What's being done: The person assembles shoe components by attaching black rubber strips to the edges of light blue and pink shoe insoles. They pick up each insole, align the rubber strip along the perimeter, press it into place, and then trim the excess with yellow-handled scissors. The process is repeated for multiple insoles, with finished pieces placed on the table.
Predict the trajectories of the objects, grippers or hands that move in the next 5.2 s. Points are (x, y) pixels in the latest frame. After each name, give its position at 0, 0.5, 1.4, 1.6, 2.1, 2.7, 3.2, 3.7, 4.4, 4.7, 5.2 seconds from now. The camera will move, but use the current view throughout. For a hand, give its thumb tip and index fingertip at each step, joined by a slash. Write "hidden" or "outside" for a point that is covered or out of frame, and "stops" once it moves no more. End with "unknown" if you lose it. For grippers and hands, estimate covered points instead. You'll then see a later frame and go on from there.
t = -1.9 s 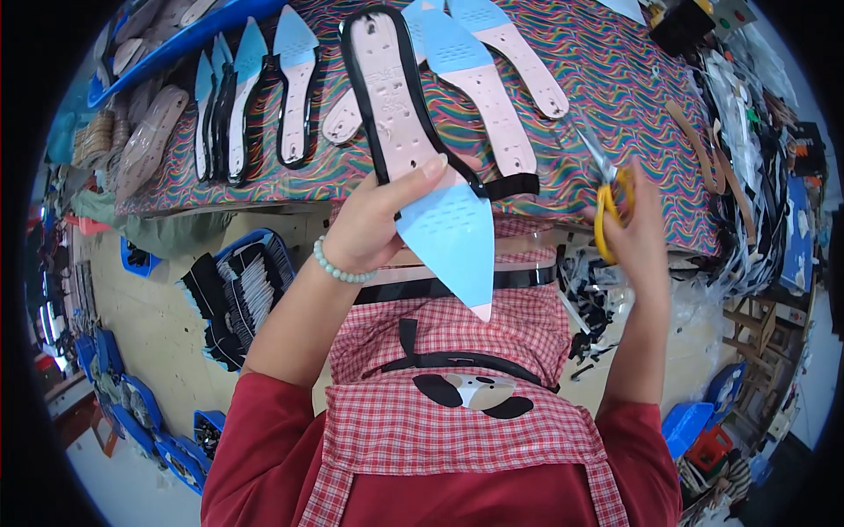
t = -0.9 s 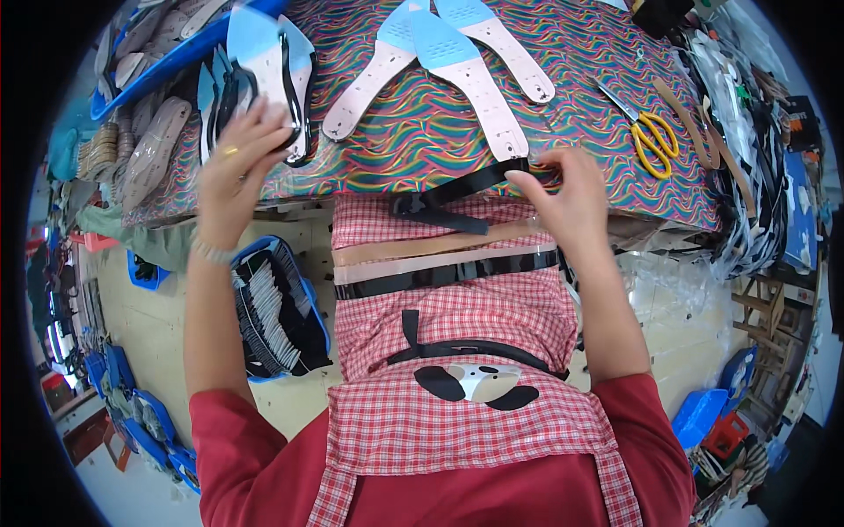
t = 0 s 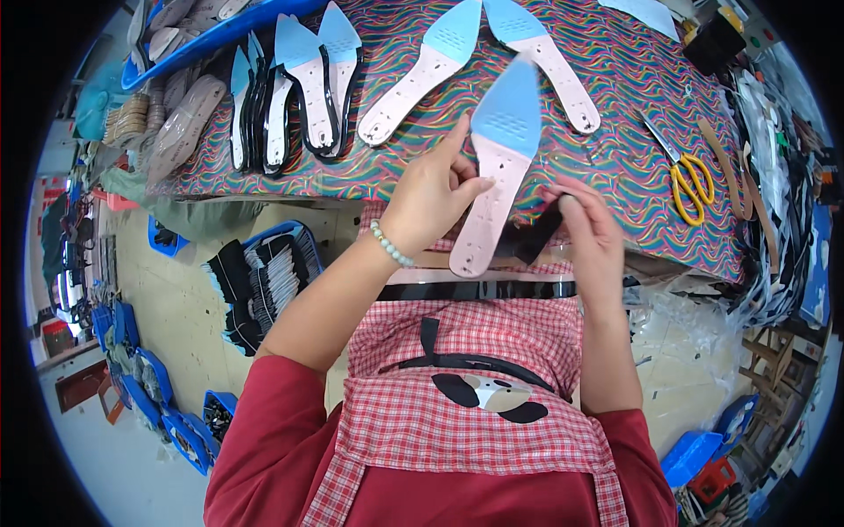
blue and pink insole: (498, 165) (446, 201) (434, 188) (404, 203) (465, 157) (460, 190) (332, 197) (456, 160) (489, 258) (492, 225) (479, 257)
black rubber strip: (538, 232) (504, 233) (490, 218) (487, 229) (524, 243) (505, 249) (449, 210) (546, 170) (554, 220) (515, 197) (484, 232)
left hand: (488, 183)/(462, 113) (450, 182)/(463, 170) (445, 182)/(498, 161) (392, 176)/(462, 156) (494, 171)/(494, 147) (489, 206)/(525, 197) (357, 141)/(405, 162) (475, 229)/(481, 219) (505, 255)/(508, 222) (495, 209)/(501, 156) (441, 167)/(503, 174)
right hand: (563, 200)/(554, 188) (507, 207)/(498, 194) (486, 209)/(462, 202) (504, 223)/(490, 207) (501, 228)/(517, 225) (520, 183)/(520, 157) (494, 246)/(496, 190) (564, 210)/(565, 185) (584, 229)/(592, 212) (506, 251)/(524, 234) (499, 277)/(523, 267)

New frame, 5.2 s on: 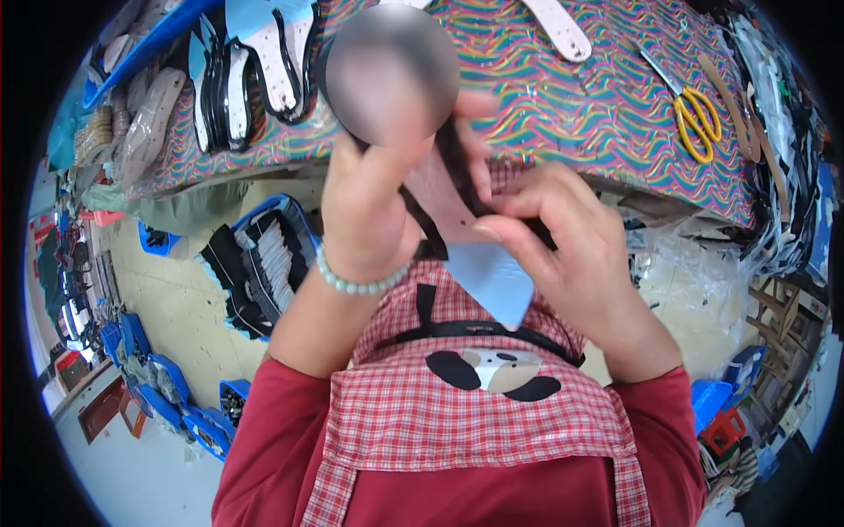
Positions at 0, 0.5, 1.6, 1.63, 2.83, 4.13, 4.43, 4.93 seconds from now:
blue and pink insole: (442, 198) (448, 172) (433, 139) (427, 134) (416, 125) (508, 275) (248, 27) (264, 54)
yellow-handled scissors: (687, 107) (687, 107) (687, 107) (687, 107) (551, 216) (681, 103) stops
black rubber strip: (459, 171) (479, 159) (465, 139) (456, 141) (451, 100) (543, 237) (269, 33) hidden
long black rubber strip: (442, 257) (442, 257) (442, 257) (442, 257) (442, 257) (442, 257) (442, 257) (461, 244)
left hand: (391, 96)/(477, 100) (445, 119)/(489, 131) (453, 171)/(476, 157) (453, 167)/(478, 155) (420, 96)/(479, 92) (396, 270)/(470, 208) (268, 109)/(276, 84) (347, 257)/(365, 262)
right hand: (488, 226)/(516, 212) (521, 156)/(497, 154) (487, 213)/(480, 185) (483, 234)/(479, 204) (510, 256)/(543, 153) (503, 261)/(492, 261) (573, 118)/(579, 102) (570, 240)/(570, 228)

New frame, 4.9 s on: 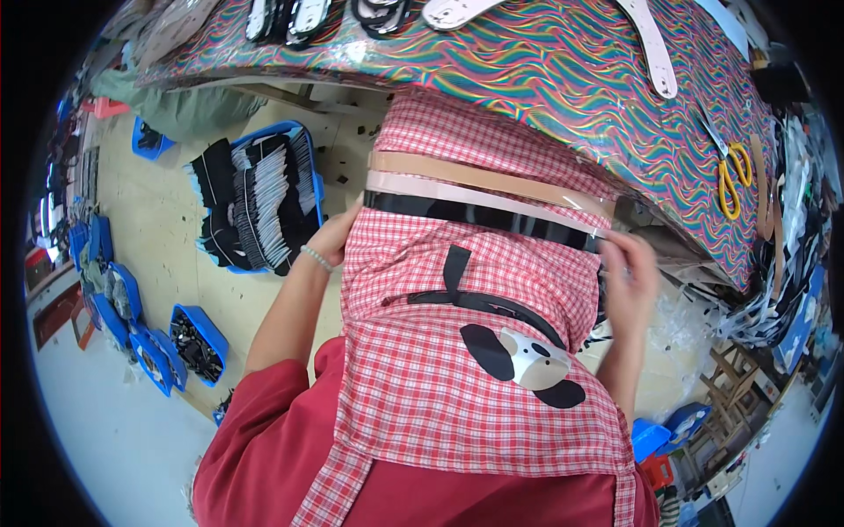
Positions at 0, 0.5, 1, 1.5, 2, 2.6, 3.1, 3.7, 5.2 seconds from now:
blue and pink insole: (459, 9) (459, 9) (459, 9) (459, 9) (459, 9) (459, 9) (459, 9) hidden outside
long black rubber strip: (481, 219) (313, 202) (340, 207) (388, 207) (540, 214) (557, 278) (615, 391) (666, 501) (575, 128)
left hand: (360, 197)/(375, 208) (308, 219)/(312, 210) (319, 219)/(329, 205) (339, 217)/(340, 206) (178, 254)/(176, 263) (345, 209)/(350, 198) (579, 300)/(573, 267) unknown
right hand: (606, 249)/(609, 237) (319, 217)/(320, 199) (333, 203)/(337, 198) (409, 195)/(405, 191) (728, 193)/(724, 187) (726, 469)/(727, 463) outside unknown

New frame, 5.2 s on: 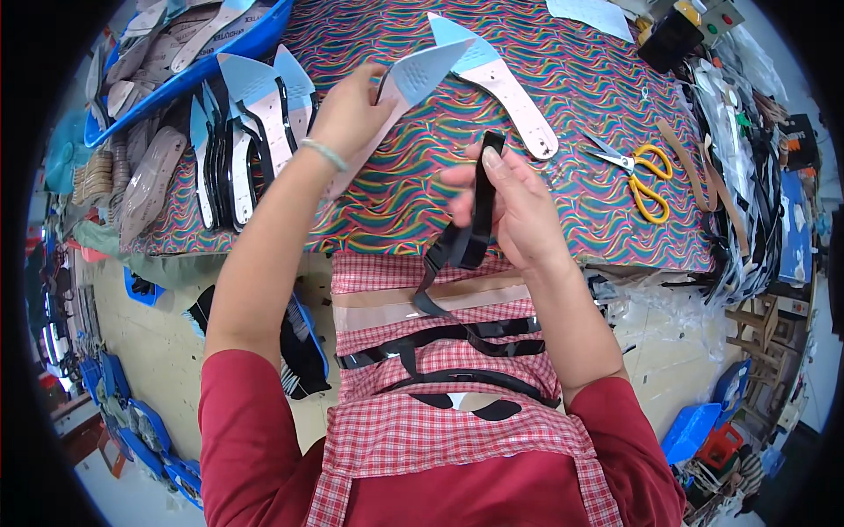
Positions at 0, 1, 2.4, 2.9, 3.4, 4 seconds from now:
blue and pink insole: (389, 105) (399, 252) (353, 283) (404, 228) (417, 229) (295, 250)
long black rubber strip: (468, 237) (463, 286) (442, 282) (462, 233) (469, 299) (411, 287)
left hand: (393, 102)/(380, 80) (422, 263)/(415, 233) (365, 273)/(419, 221) (417, 203)/(434, 173) (442, 246)/(494, 249) (335, 217)/(383, 233)
right hand: (489, 152)/(467, 147) (454, 251)/(466, 227) (457, 279)/(442, 262) (467, 272)/(480, 270) (476, 234)/(473, 196) (443, 294)/(446, 220)

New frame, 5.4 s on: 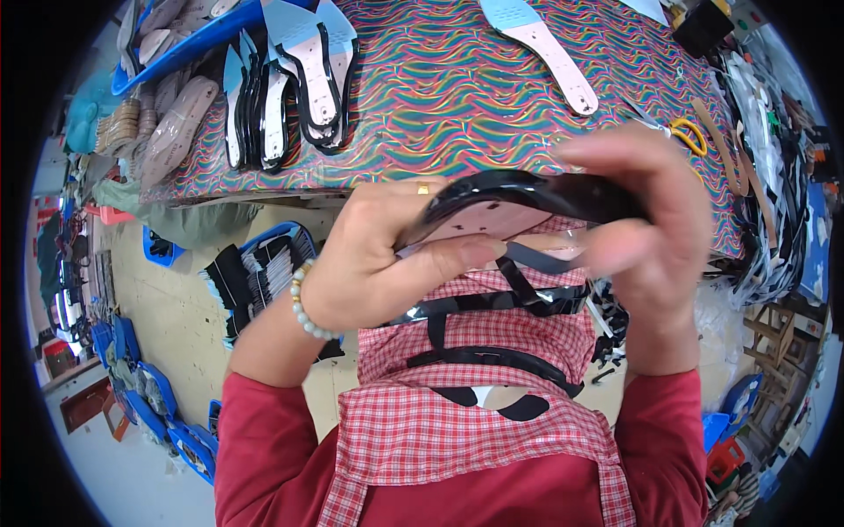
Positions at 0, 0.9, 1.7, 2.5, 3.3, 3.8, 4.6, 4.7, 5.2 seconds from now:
blue and pink insole: (485, 217) (448, 214) (429, 180) (133, 289) (431, 170) (438, 162) (453, 174) (433, 201) (288, 74)
yellow-handled scissors: (675, 132) (675, 132) (675, 132) (675, 132) (549, 273) (552, 242) (673, 148) stops
long black rubber strip: (541, 192) (468, 193) (459, 158) (351, 188) (497, 164) (498, 170) (517, 206) (506, 234) (499, 233)
left hand: (487, 258)/(496, 227) (430, 139)/(473, 146) (464, 193)/(478, 197) (134, 244)/(127, 216) (436, 142)/(483, 137) (449, 154)/(490, 150) (431, 127)/(462, 92) (363, 105)/(428, 62) (250, 132)/(283, 84)
right hand: (562, 222)/(554, 170) (491, 249)/(510, 238) (481, 225)/(488, 244) (687, 169)/(696, 139) (521, 316)/(539, 223) (526, 275)/(554, 189) (512, 219)/(523, 225) (494, 245)/(505, 244) (566, 245)/(566, 242)

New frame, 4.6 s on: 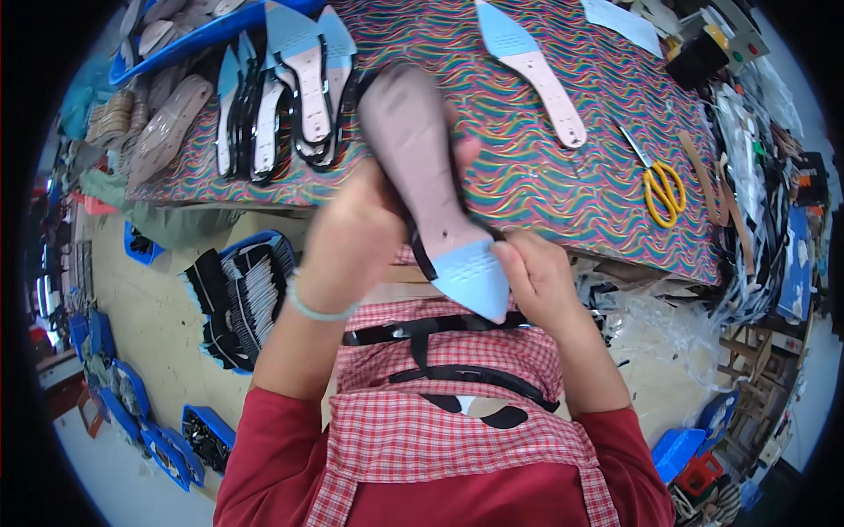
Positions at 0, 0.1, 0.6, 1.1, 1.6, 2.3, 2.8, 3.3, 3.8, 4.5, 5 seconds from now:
blue and pink insole: (438, 204) (417, 232) (278, 95) (308, 63) stops
blue and pink insole: (534, 71) (534, 71) (534, 71) (534, 71) (477, 124) (465, 132) (483, 186) (458, 217) (474, 225) (437, 197) (505, 166)
long black rubber strip: (498, 236) (486, 263) (479, 260) (605, 274) (568, 268) (512, 203) (527, 233) (508, 238) (510, 250) (481, 213) (515, 248)
left hand: (422, 165)/(453, 126) (357, 143)/(423, 97) (241, 164)/(276, 113) (556, 273)/(568, 272) (477, 180)/(503, 158) (509, 221)/(510, 226) (493, 157)/(486, 132) (469, 204)/(470, 187) (488, 225)/(516, 202) (437, 152)/(483, 131) (520, 201)/(514, 173)
right hand: (493, 249)/(503, 254) (475, 273)/(485, 272) (544, 272)/(545, 269) (656, 262)/(657, 240) (581, 282)/(586, 253) (537, 203)/(504, 182) (543, 194)/(534, 185) (506, 214)/(511, 204) (510, 236)/(510, 218) (486, 274)/(483, 274) (530, 193)/(540, 180)

